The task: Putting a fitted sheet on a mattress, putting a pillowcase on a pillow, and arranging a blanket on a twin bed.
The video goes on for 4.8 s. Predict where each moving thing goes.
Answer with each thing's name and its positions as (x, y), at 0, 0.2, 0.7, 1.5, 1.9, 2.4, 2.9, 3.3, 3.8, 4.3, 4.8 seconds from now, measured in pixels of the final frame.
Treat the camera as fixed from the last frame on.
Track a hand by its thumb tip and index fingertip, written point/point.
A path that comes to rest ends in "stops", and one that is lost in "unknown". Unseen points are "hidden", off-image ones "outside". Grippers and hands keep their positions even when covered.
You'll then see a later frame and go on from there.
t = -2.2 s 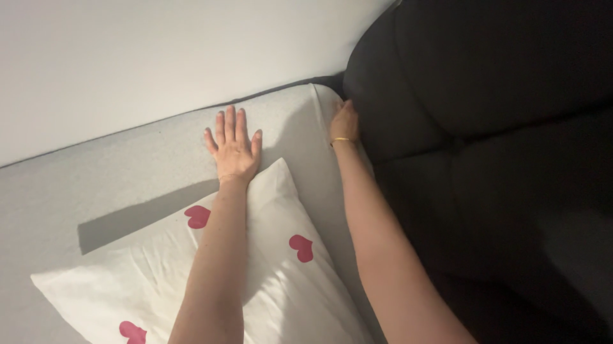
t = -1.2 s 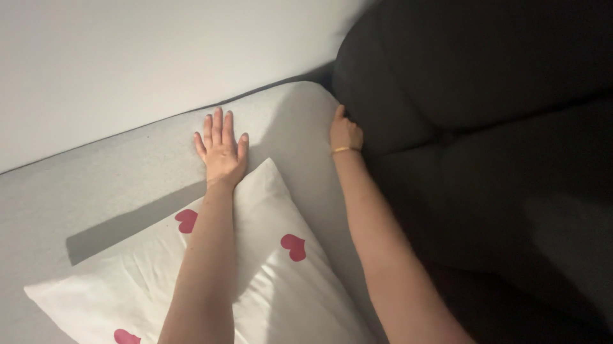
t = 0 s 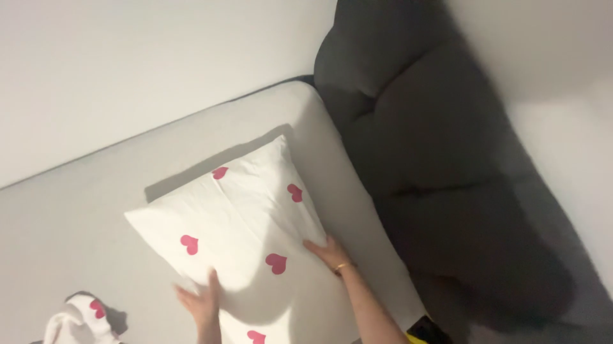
white pillow with red hearts: (254, 253) (259, 262) (309, 224) (325, 233) stops
white blanket with red hearts: (81, 325) (81, 325) (81, 325) (81, 325) (81, 325) outside outside outside outside outside outside
left hand: (223, 269)/(189, 269) (253, 301)/(234, 296) (298, 273)/(266, 268) outside/(181, 341) outside outside outside outside outside outside outside
right hand: (307, 240)/(323, 231) (312, 248)/(324, 241) (363, 227)/(377, 210) outside/(218, 313) outside outside outside outside outside outside outside

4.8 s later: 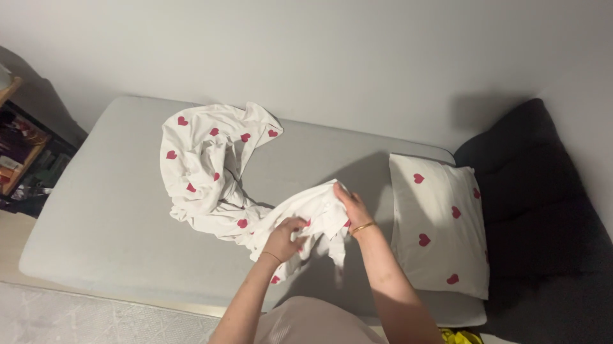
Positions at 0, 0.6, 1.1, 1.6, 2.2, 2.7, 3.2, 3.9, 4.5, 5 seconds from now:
left hand: (305, 238)/(304, 225) (288, 205)/(284, 197) (275, 222)/(273, 213) (238, 206)/(229, 209) (298, 234)/(294, 227) (300, 236)/(302, 235) (304, 245)/(305, 246) (298, 241)/(302, 242) (298, 243)/(298, 242) (303, 246)/(298, 246)
right hand: (337, 187)/(331, 191) (327, 221)/(337, 197) (344, 210)/(340, 198) (330, 218)/(332, 204) (312, 224)/(308, 216) (308, 226)/(303, 236) (311, 238)/(309, 235) (309, 240)/(304, 237) (308, 242)/(304, 241) (307, 241)/(310, 234)

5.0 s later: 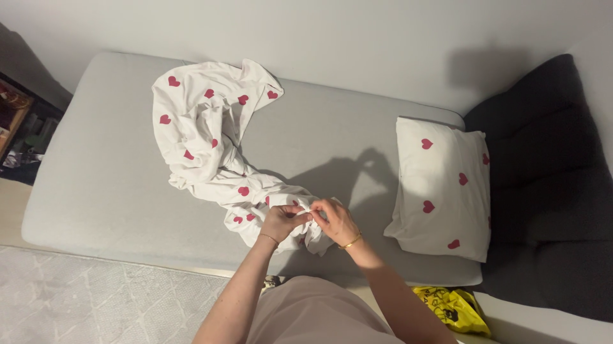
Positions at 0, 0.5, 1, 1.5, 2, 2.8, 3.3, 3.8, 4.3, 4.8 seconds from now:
left hand: (309, 217)/(303, 216) (307, 213)/(304, 211) (300, 212)/(301, 206) (300, 211)/(300, 204) (299, 210)/(297, 203) (302, 207)/(302, 202) (303, 208)/(301, 204) (305, 210)/(301, 205) (301, 203)/(296, 201) (308, 210)/(309, 201)

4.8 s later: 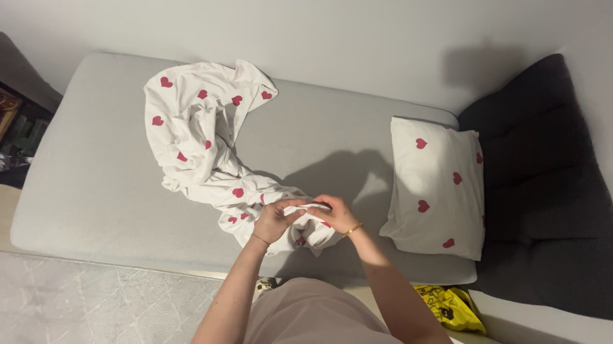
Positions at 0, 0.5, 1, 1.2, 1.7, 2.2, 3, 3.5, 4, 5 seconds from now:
left hand: (302, 211)/(302, 202) (257, 185)/(258, 180) (304, 213)/(301, 210) (299, 209)/(298, 208) (302, 216)/(295, 199) (297, 210)/(291, 196) (298, 210)/(291, 196) (294, 213)/(297, 201) (290, 216)/(290, 208) (297, 218)/(294, 210)
right hand: (310, 209)/(312, 207) (324, 212)/(325, 208) (308, 202)/(306, 194) (312, 205)/(306, 199) (304, 207)/(306, 204) (303, 208)/(305, 204) (307, 209)/(305, 205) (306, 208)/(307, 203) (301, 207)/(299, 202) (302, 217)/(296, 206)

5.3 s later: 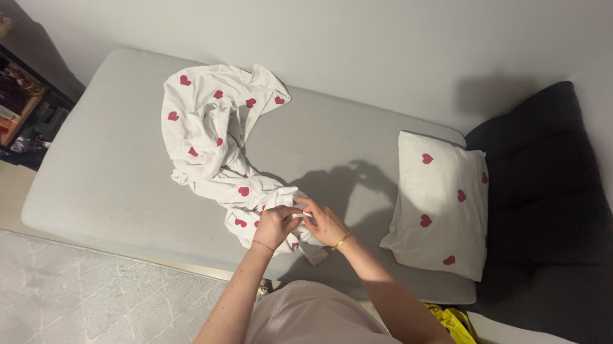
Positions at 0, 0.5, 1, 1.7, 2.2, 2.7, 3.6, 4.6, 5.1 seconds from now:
left hand: (299, 220)/(299, 211) (298, 218)/(298, 210) (299, 217)/(299, 209) (297, 217)/(297, 212) (300, 219)/(299, 214) (297, 222)/(297, 217) (298, 229)/(292, 225) (296, 214)/(298, 211) (298, 211)/(296, 205)
right hand: (306, 219)/(299, 198) (308, 218)/(309, 208) (312, 209)/(308, 212) (307, 216)/(306, 215) (307, 216)/(309, 210) (304, 220)/(307, 215) (300, 225)/(299, 221) (305, 215)/(306, 210) (307, 215)/(308, 207)

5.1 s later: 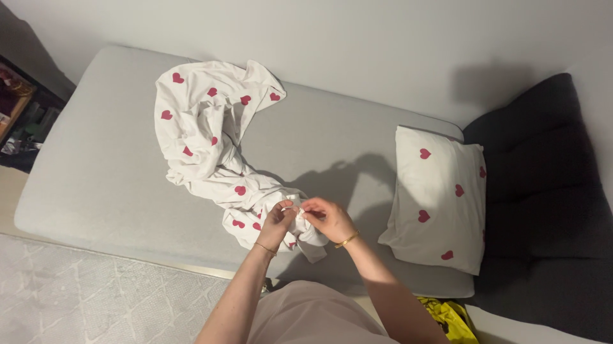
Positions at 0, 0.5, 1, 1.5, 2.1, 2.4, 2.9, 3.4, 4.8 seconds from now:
left hand: (294, 210)/(293, 205) (301, 209)/(298, 209) (299, 210)/(297, 210) (298, 209)/(297, 210) (300, 205)/(298, 203) (297, 194)/(299, 192) (261, 188)/(261, 182) (278, 200)/(277, 185) (299, 216)/(292, 209)
right hand: (303, 215)/(304, 207) (306, 213)/(315, 205) (306, 212)/(314, 202) (304, 212)/(309, 204) (305, 210)/(311, 202) (306, 219)/(318, 208) (332, 201)/(332, 200) (355, 209)/(354, 198) (395, 210)/(392, 207)

